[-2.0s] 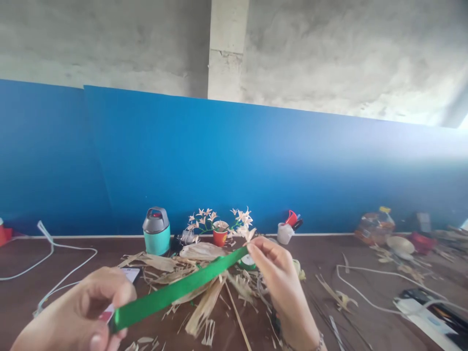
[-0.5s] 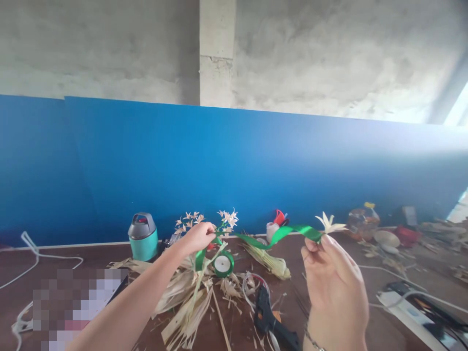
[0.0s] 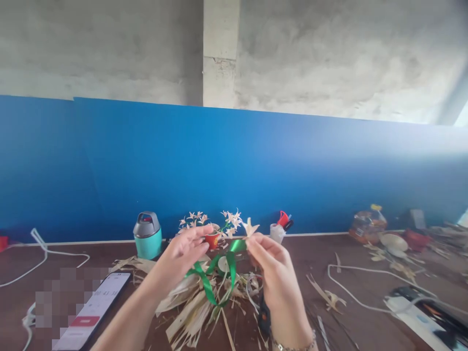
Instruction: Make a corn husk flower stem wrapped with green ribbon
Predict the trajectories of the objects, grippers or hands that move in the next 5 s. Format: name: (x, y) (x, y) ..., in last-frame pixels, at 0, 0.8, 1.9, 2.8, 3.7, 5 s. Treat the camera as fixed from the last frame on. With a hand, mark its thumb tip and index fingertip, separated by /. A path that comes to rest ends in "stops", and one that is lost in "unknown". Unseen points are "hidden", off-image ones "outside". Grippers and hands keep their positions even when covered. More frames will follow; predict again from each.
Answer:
corn husk flower on a stem: (250, 230) (212, 252) (209, 246) (210, 249) (212, 248) (207, 257)
green satin ribbon: (216, 275) (203, 262) (211, 270) (166, 331) (200, 269) (191, 261)
left hand: (206, 244)/(214, 231) (209, 268)/(207, 282) (209, 259)/(207, 269) (208, 267)/(199, 277) (209, 269)/(207, 282) (207, 279)/(204, 286)
right hand: (248, 238)/(249, 251) (209, 263)/(211, 274) (206, 253)/(211, 262) (206, 257)/(207, 266) (206, 257)/(211, 267) (202, 265)/(210, 273)

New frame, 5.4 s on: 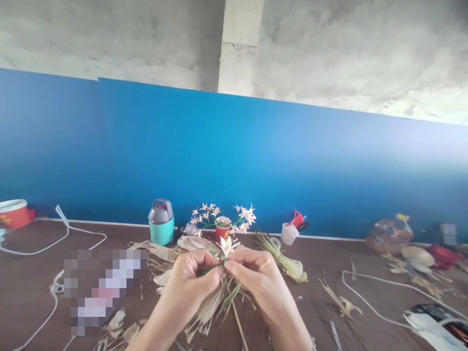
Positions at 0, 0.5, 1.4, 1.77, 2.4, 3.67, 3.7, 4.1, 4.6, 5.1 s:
corn husk flower on a stem: (226, 249) (232, 248) (223, 251) (222, 239) (222, 243) (209, 232) (209, 233) (208, 232) (215, 238) (221, 246)
green satin ribbon: (215, 266) (205, 273) (210, 303) (213, 296) (212, 299) (200, 293) (201, 293) (206, 291) (211, 295) (209, 298)
left hand: (224, 267)/(217, 280) (214, 271)/(215, 271) (225, 273)/(220, 280) (223, 260)/(214, 266) (224, 261)/(212, 270) (214, 248)/(213, 258) (214, 248)/(213, 258) (216, 248)/(215, 255) (221, 253)/(212, 264) (227, 265)/(215, 274)
right hand: (224, 262)/(224, 271) (230, 262)/(231, 273) (224, 266)/(222, 276) (221, 253)/(222, 257) (221, 253)/(225, 262) (218, 245)/(216, 259) (217, 246)/(216, 261) (216, 250)/(220, 257) (223, 245)/(219, 255) (222, 253)/(223, 264)

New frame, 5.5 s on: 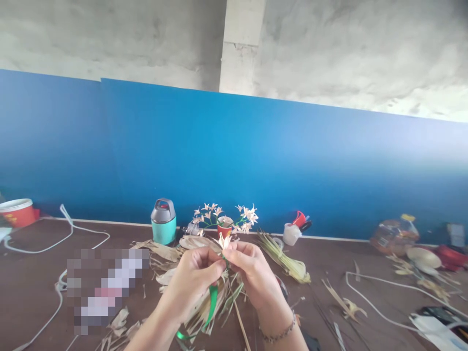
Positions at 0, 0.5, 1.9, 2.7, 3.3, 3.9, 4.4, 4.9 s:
right hand: (224, 250)/(228, 261) (223, 250)/(226, 261) (221, 251)/(225, 263) (222, 251)/(221, 260) (223, 254)/(225, 265) (222, 256)/(227, 267) (228, 261)/(223, 263) (225, 258)/(229, 266)

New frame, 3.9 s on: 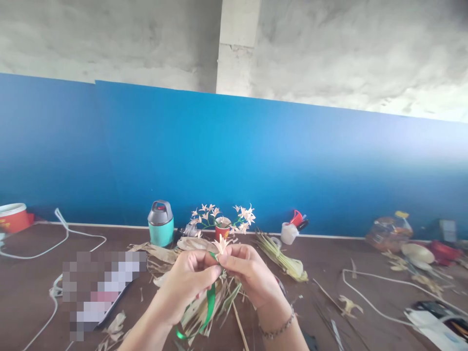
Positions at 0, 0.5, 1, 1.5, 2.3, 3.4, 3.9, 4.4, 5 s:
left hand: (220, 268)/(214, 277) (226, 269)/(212, 276) (225, 269)/(214, 278) (225, 269)/(223, 280) (224, 269)/(224, 280) (227, 268)/(216, 277) (224, 270)/(223, 277) (224, 270)/(217, 277) (226, 266)/(214, 274)

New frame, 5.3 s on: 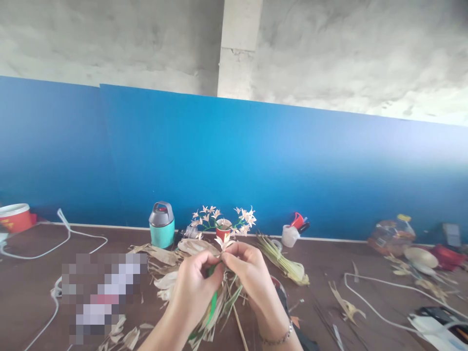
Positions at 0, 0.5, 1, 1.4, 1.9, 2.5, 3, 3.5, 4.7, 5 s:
left hand: (225, 265)/(222, 276) (227, 270)/(228, 278) (224, 268)/(210, 276) (227, 268)/(219, 277) (226, 268)/(215, 276) (221, 268)/(221, 275) (224, 271)/(213, 278) (223, 274)/(216, 282) (225, 274)/(217, 278) (229, 278)/(218, 284)
right hand: (221, 254)/(226, 261) (220, 257)/(226, 264) (223, 256)/(220, 264) (226, 257)/(228, 267) (224, 260)/(227, 268) (220, 255)/(225, 264) (224, 261)/(232, 275) (219, 261)/(227, 271) (226, 259)/(223, 270) (226, 263)/(226, 273)

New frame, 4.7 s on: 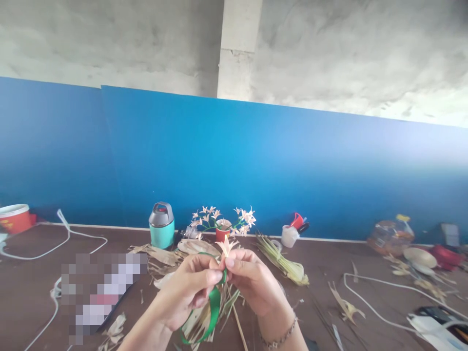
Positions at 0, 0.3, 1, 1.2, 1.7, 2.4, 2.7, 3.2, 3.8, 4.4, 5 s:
green satin ribbon: (214, 304) (214, 307) (215, 308) (213, 308) (208, 307) (209, 313) (211, 305) (213, 303) (219, 305) (211, 306) (216, 300)
left hand: (225, 273)/(217, 278) (229, 277)/(217, 284) (225, 278)/(219, 277) (226, 280)/(219, 279) (219, 274)/(215, 284) (222, 279)/(216, 295) (219, 274)/(211, 287) (223, 265)/(217, 277) (229, 267)/(231, 279) (226, 271)/(222, 277) (223, 258)/(216, 270)
right hand: (226, 259)/(223, 270) (226, 262)/(226, 273) (226, 262)/(226, 273) (225, 264)/(226, 275) (217, 256)/(219, 269) (214, 265)/(224, 276) (218, 256)/(223, 271) (226, 251)/(222, 262) (231, 252)/(229, 265) (226, 250)/(224, 264) (224, 247)/(223, 260)

